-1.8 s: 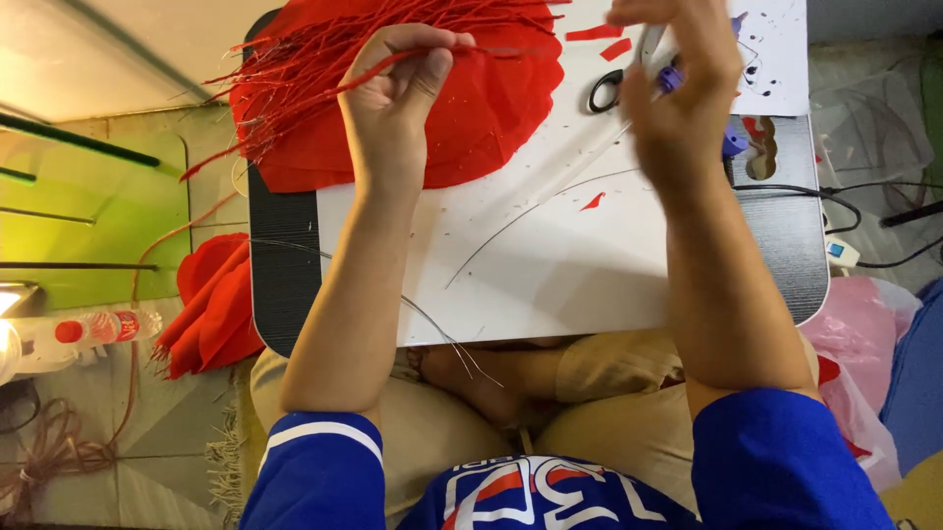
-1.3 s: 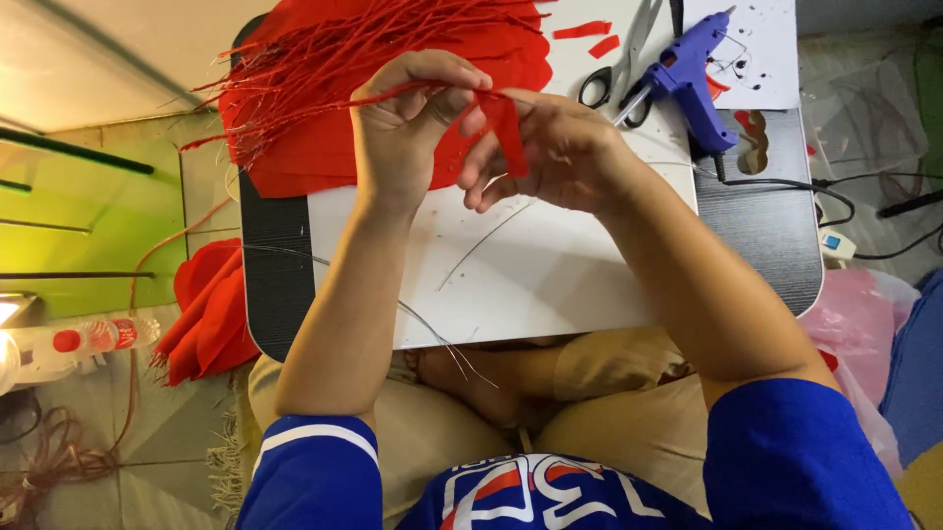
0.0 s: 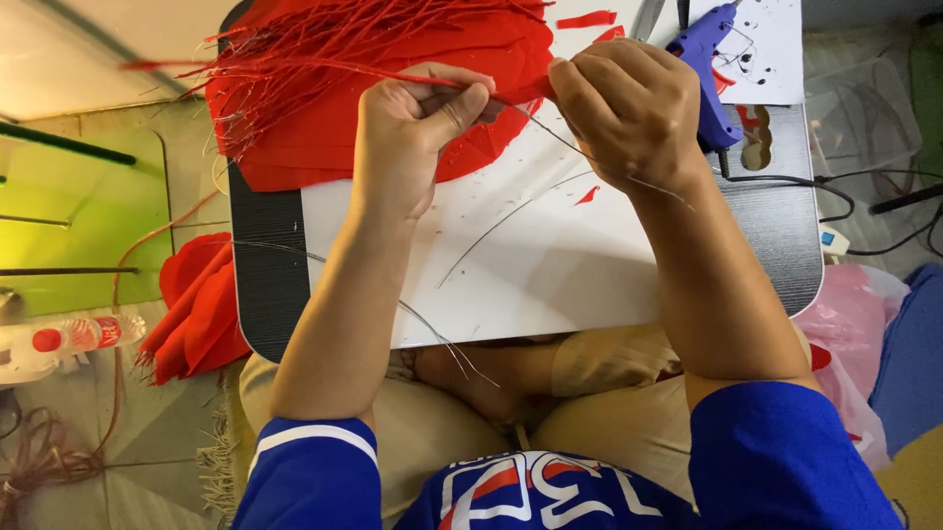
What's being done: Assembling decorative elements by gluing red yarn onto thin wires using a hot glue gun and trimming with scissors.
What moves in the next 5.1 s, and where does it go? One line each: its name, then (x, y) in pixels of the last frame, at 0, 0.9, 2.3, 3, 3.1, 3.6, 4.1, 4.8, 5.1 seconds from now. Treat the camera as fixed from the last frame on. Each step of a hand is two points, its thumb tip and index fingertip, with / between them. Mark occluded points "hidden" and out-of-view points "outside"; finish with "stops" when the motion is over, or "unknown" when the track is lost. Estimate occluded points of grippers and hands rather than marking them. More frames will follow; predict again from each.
thin wire wrapped in red strip: (413, 79) (435, 83) (411, 87) (451, 100) (457, 103) (463, 99) (404, 69) (428, 79) (441, 99)
left hand: (484, 97)/(486, 82) (511, 105)/(494, 85) (498, 100)/(485, 91) (529, 128)/(519, 126) (522, 135)/(523, 132) (527, 141)/(526, 135) (472, 73)/(466, 70) (501, 106)/(497, 101) (515, 144)/(515, 144)
right hand: (556, 66)/(555, 73) (520, 129)/(515, 138) (512, 114)/(537, 127) (546, 94)/(585, 98) (541, 104)/(579, 111) (564, 145)/(556, 147) (475, 97)/(513, 67) (530, 96)/(553, 99) (542, 141)/(534, 148)

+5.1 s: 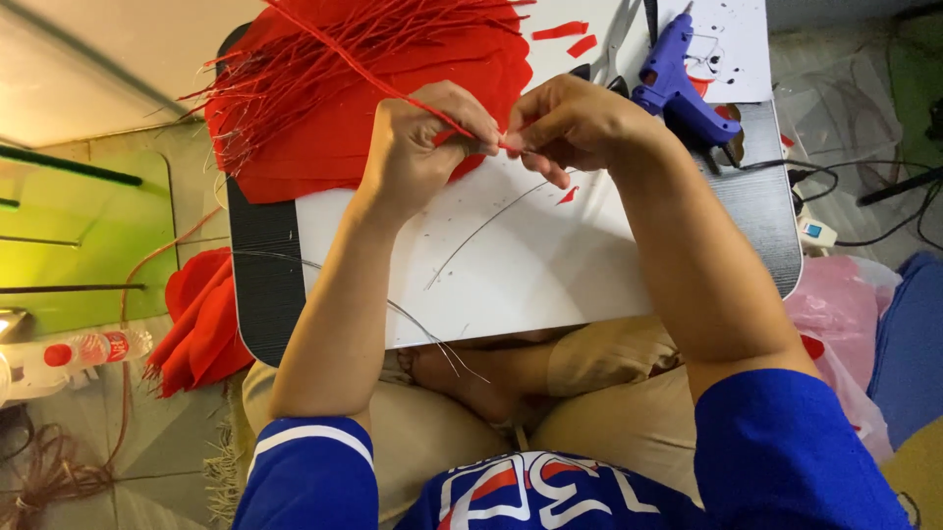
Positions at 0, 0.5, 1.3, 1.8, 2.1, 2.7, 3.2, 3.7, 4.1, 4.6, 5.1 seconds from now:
thin wire wrapped in red strip: (421, 107) (394, 65) (394, 67) (392, 77) (375, 69) (369, 78) (377, 84) (388, 84) (388, 72) (380, 81) (347, 110)
left hand: (493, 148)/(492, 147) (447, 87)/(431, 78) (430, 72)/(429, 71) (475, 93)/(463, 91) (460, 91)/(460, 72) (470, 89)/(463, 97) (489, 108)/(485, 102) (442, 86)/(456, 77) (445, 87)/(456, 54) (481, 98)/(477, 93) (487, 116)/(491, 112)
right hand: (523, 144)/(515, 151) (523, 81)/(510, 92) (461, 100)/(471, 75) (502, 90)/(517, 96) (510, 88)/(531, 94) (490, 104)/(498, 124) (510, 90)/(536, 98) (508, 92)/(520, 121) (508, 120)/(537, 112) (494, 103)/(512, 124) (515, 104)/(540, 111)

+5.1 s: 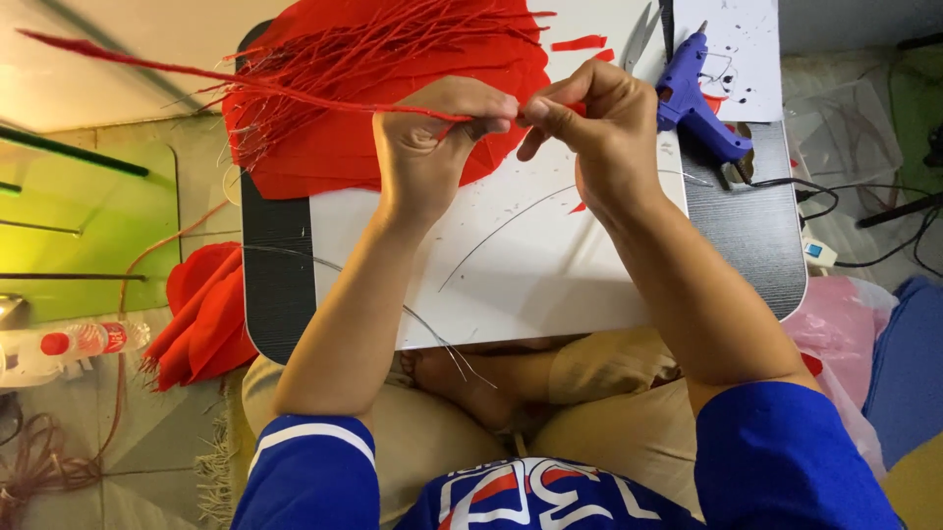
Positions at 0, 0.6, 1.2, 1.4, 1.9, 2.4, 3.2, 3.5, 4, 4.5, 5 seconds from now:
thin wire wrapped in red strip: (368, 107) (398, 116) (407, 120) (401, 133) (407, 144) (371, 106) (350, 79) (345, 78) (360, 77) (378, 84) (384, 88)
blue hot glue gun: (687, 93) (687, 93) (687, 93) (687, 93) (687, 93) (687, 93) (671, 88) (681, 68) (600, 87) (564, 125) (565, 126)
left hand: (503, 119)/(508, 114) (506, 123)/(506, 104) (516, 131)/(512, 77) (511, 125)/(518, 102) (514, 123)/(517, 107) (472, 89)/(471, 73) (411, 60)/(416, 50) (411, 57)/(417, 50) (428, 60)/(431, 53) (447, 72)/(448, 65) (453, 76)/(456, 72)
right hand: (531, 108)/(555, 116) (518, 109)/(544, 123) (526, 105)/(553, 110) (520, 107)/(547, 112) (514, 103)/(537, 109) (514, 111)/(560, 101) (687, 135)/(715, 89) (695, 117)/(719, 77) (569, 123)/(574, 93) (530, 158)/(546, 138) (531, 156)/(554, 140)

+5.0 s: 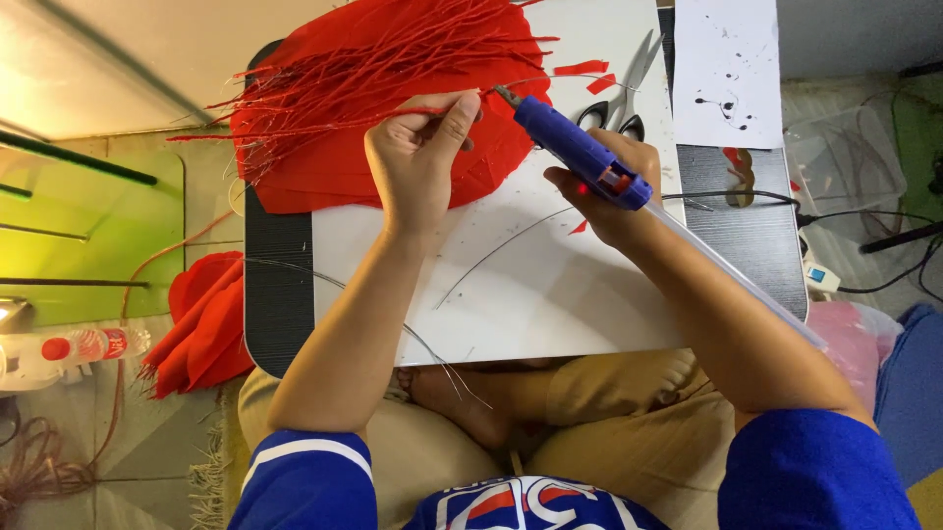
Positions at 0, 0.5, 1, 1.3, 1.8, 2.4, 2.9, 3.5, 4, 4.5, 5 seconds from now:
thin wire wrapped in red strip: (401, 112) (401, 114) (396, 113) (400, 112) (398, 113) (397, 111) (391, 109) (392, 104) (406, 107) (415, 113) (409, 143)
blue hot glue gun: (581, 152) (564, 166) (573, 157) (570, 161) (578, 156) (574, 155) (566, 155) (676, 81) (702, 91) stops
left hand: (471, 102)/(473, 98) (471, 105)/(475, 101) (466, 101)/(466, 96) (469, 103)/(470, 97) (469, 101)/(469, 95) (466, 98)/(467, 93) (457, 95)/(461, 93) (453, 92)/(461, 89) (455, 99)/(468, 101) (487, 108)/(491, 102) (506, 125)/(499, 112)
right hand: (544, 180)/(568, 166) (540, 185)/(574, 178) (545, 176)/(580, 172) (545, 178)/(575, 175) (548, 173)/(582, 171) (553, 175)/(584, 169) (556, 165)/(588, 160) (684, 123)/(705, 91) (546, 96)/(544, 116) (545, 100)/(537, 113) (544, 94)/(562, 108)

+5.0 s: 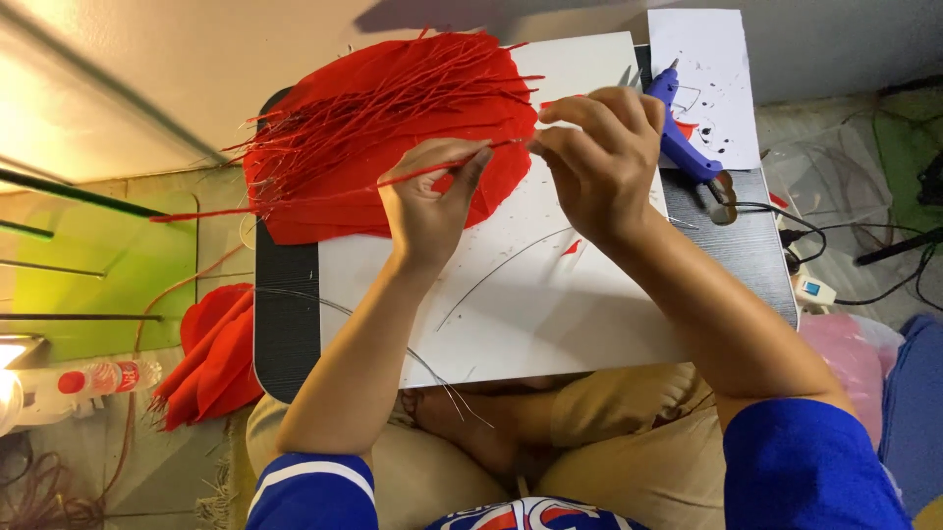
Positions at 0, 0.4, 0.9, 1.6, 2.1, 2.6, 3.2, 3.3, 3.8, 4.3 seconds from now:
thin wire wrapped in red strip: (405, 177) (412, 195) (420, 204) (405, 154) (389, 164) (382, 174) (386, 165) (386, 163) stops
left hand: (492, 158)/(486, 146) (512, 184)/(515, 176) (532, 197)/(542, 199) (456, 142)/(461, 129) (477, 152)/(480, 143) (499, 168)/(506, 172) (498, 166)/(506, 170) (490, 160)/(497, 162) (455, 140)/(463, 135) (472, 140)/(482, 141)
right hand: (525, 130)/(541, 141) (539, 155)/(547, 165) (546, 214)/(543, 225) (504, 146)/(508, 150) (514, 153)/(520, 161) (533, 169)/(541, 172) (534, 188)/(523, 201) (532, 177)/(522, 193) (499, 148)/(499, 157) (528, 139)/(519, 155)

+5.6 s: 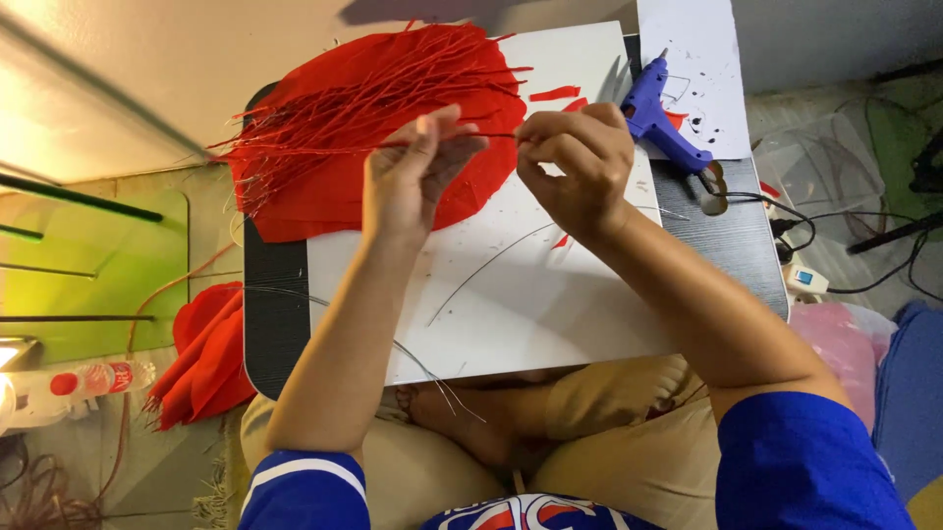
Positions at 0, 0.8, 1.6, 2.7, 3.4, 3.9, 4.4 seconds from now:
thin wire wrapped in red strip: (376, 146) (391, 140) (378, 152) (384, 169) (386, 131) (386, 148) (360, 148)
left hand: (428, 123)/(453, 113) (294, 115)/(353, 87) (259, 112)/(305, 125) (480, 152)/(489, 146) (510, 174)/(505, 138) (492, 156)/(500, 148) (484, 148)/(489, 139)
right hand: (526, 128)/(531, 161) (533, 111)/(547, 132) (519, 161)/(537, 155) (507, 145)/(524, 181) (513, 146)/(538, 159) (508, 146)/(531, 168) (507, 142)/(517, 125)

